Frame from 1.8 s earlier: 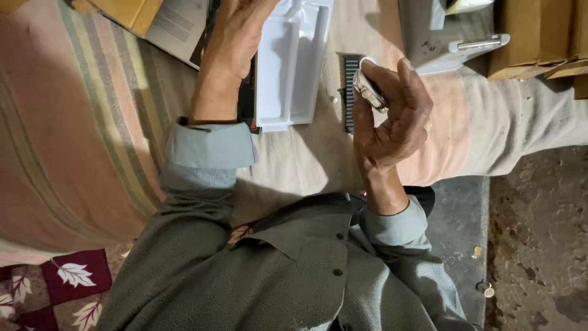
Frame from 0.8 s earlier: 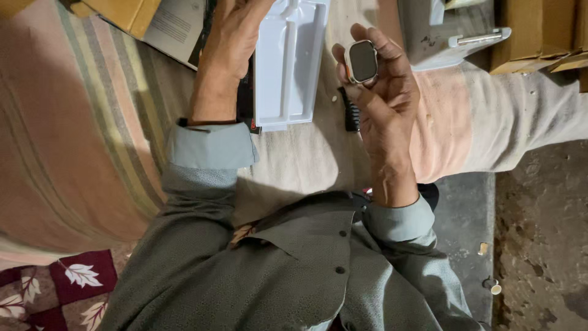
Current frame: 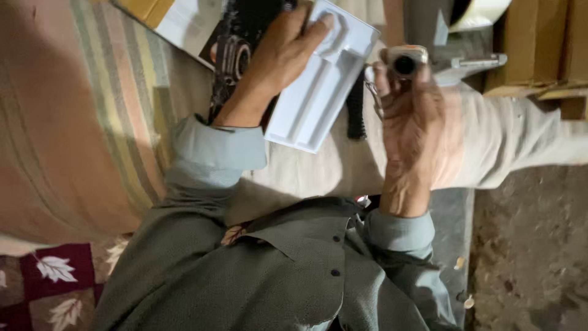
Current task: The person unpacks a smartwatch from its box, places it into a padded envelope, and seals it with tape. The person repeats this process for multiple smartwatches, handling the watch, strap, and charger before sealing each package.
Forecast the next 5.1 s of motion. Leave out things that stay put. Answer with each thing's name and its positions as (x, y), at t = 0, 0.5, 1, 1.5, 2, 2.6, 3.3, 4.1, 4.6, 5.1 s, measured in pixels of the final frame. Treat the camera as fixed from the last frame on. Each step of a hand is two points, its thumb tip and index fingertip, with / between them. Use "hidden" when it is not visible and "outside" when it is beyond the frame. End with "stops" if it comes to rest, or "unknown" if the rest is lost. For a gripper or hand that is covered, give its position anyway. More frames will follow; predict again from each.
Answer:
white plastic box tray: (322, 76) (324, 90) (331, 74) (328, 59) (330, 63) (339, 57) (334, 47) hidden hidden (329, 37)
silver smartwatch body: (405, 63) (336, 41) (331, 18) (327, 18) (324, 19) (328, 10) hidden hidden hidden hidden
white charger with coiled cable: (373, 89) (373, 89) (373, 89) (377, 83) (406, 89) (331, 81) (322, 66) hidden hidden (310, 54)
long black ribbed strap: (356, 99) (356, 99) (356, 99) (356, 99) (356, 99) hidden hidden hidden (363, 89) (382, 59)
left hand: (329, 21)/(325, 28) (328, 19)/(338, 15) (340, 36)/outside (318, 23)/(320, 4) (315, 17)/outside (328, 14)/outside (312, 16)/(305, 3) unknown
right hand: (427, 72)/(409, 53) (335, 56)/(337, 10) (401, 83)/(404, 73) (378, 101)/(389, 92) (398, 106)/(409, 101) (345, 90)/(354, 79) (327, 102)/(339, 86) (372, 76)/(352, 65) (362, 120)/(378, 114) (376, 94)/(388, 90)

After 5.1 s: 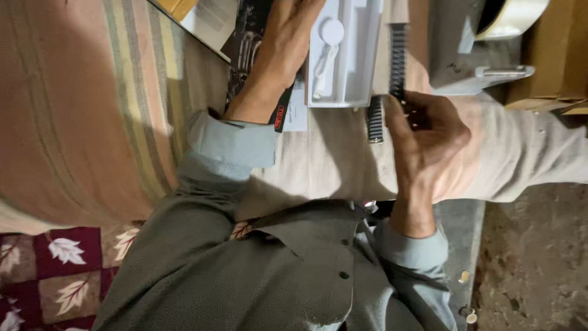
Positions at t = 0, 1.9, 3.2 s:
white charger with coiled cable: (326, 55) hidden (327, 67)
long black ribbed strap: (398, 63) hidden (357, 51)
black ribbed strap with buckle: (375, 120) (403, 96) (395, 79)
right hand: (392, 98)/(403, 94) (410, 98)/(398, 95) (402, 84)/(409, 75)

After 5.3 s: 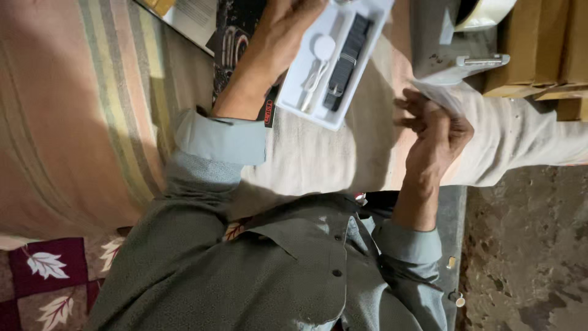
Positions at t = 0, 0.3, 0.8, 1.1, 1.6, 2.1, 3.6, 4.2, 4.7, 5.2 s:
white plastic box tray: (334, 53) (343, 62) (374, 65) (385, 54) (378, 42) (390, 45) (387, 58) (394, 85) (383, 104) (429, 117)
silver smartwatch body: hidden (359, 3) (427, 33) (442, 27) (435, 26) (448, 28) (441, 52) (447, 67) (429, 71) hidden
white charger with coiled cable: (317, 70) (317, 81) (351, 69) (361, 56) (348, 36) (362, 38) hidden hidden hidden hidden
long black ribbed strap: (358, 32) (367, 48) (392, 82) (397, 74) (387, 64) (399, 64) (396, 84) (409, 104) (398, 117) hidden
black ribbed strap with buckle: (339, 81) (339, 95) (352, 97) (358, 85) (340, 66) (352, 67) (353, 79) (364, 108) (355, 134) hidden
white folded instruction leaflet: (437, 96) (401, 109) (385, 124) (382, 113) (402, 100) (386, 111) (373, 43) (382, 74) (374, 106) hidden
black ULTRA box lid: (238, 51) (238, 51) (238, 51) (238, 51) (238, 51) (238, 51) (238, 51) (238, 51) (377, 65) (450, 102)
left hand: (318, 5)/outside (337, 8)/(341, 24) (335, 4)/(372, 1) (337, 19)/(367, 4) outside (317, 3)/outside outside/(362, 9) (284, 76)/(228, 14) (343, 125)/(349, 38) (366, 149)/(442, 79)
right hand: (432, 103)/(420, 93) (431, 94)/(409, 96) (418, 84)/(403, 86) (429, 80)/(411, 81) (409, 110)/(412, 95) (395, 124)/(412, 111) (390, 102)/(370, 119) (402, 113)/(392, 110) (395, 132)/(384, 119) (435, 118)/(401, 101)

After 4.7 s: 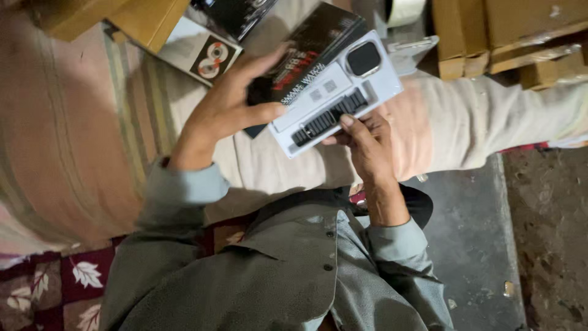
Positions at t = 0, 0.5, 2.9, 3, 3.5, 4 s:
white plastic box tray: (333, 96) (374, 97) hidden hidden hidden hidden
black ULTRA box lid: (301, 61) (378, 78) (334, 96) stops
brown cardboard mailer box: hidden hidden (271, 49) (288, 58) (304, 71) (294, 101)
left hand: (281, 112)/(279, 47) (326, 137)/(359, 59) (226, 5)/(221, 3) (243, 19)/(237, 8) (329, 87)/(254, 13) (307, 141)/(311, 64)
right hand: (348, 117)/(339, 109) (375, 96)/(346, 89) (338, 107)/(351, 87) (329, 113)/(346, 87) (311, 126)/(322, 114) (333, 137)/(338, 106)

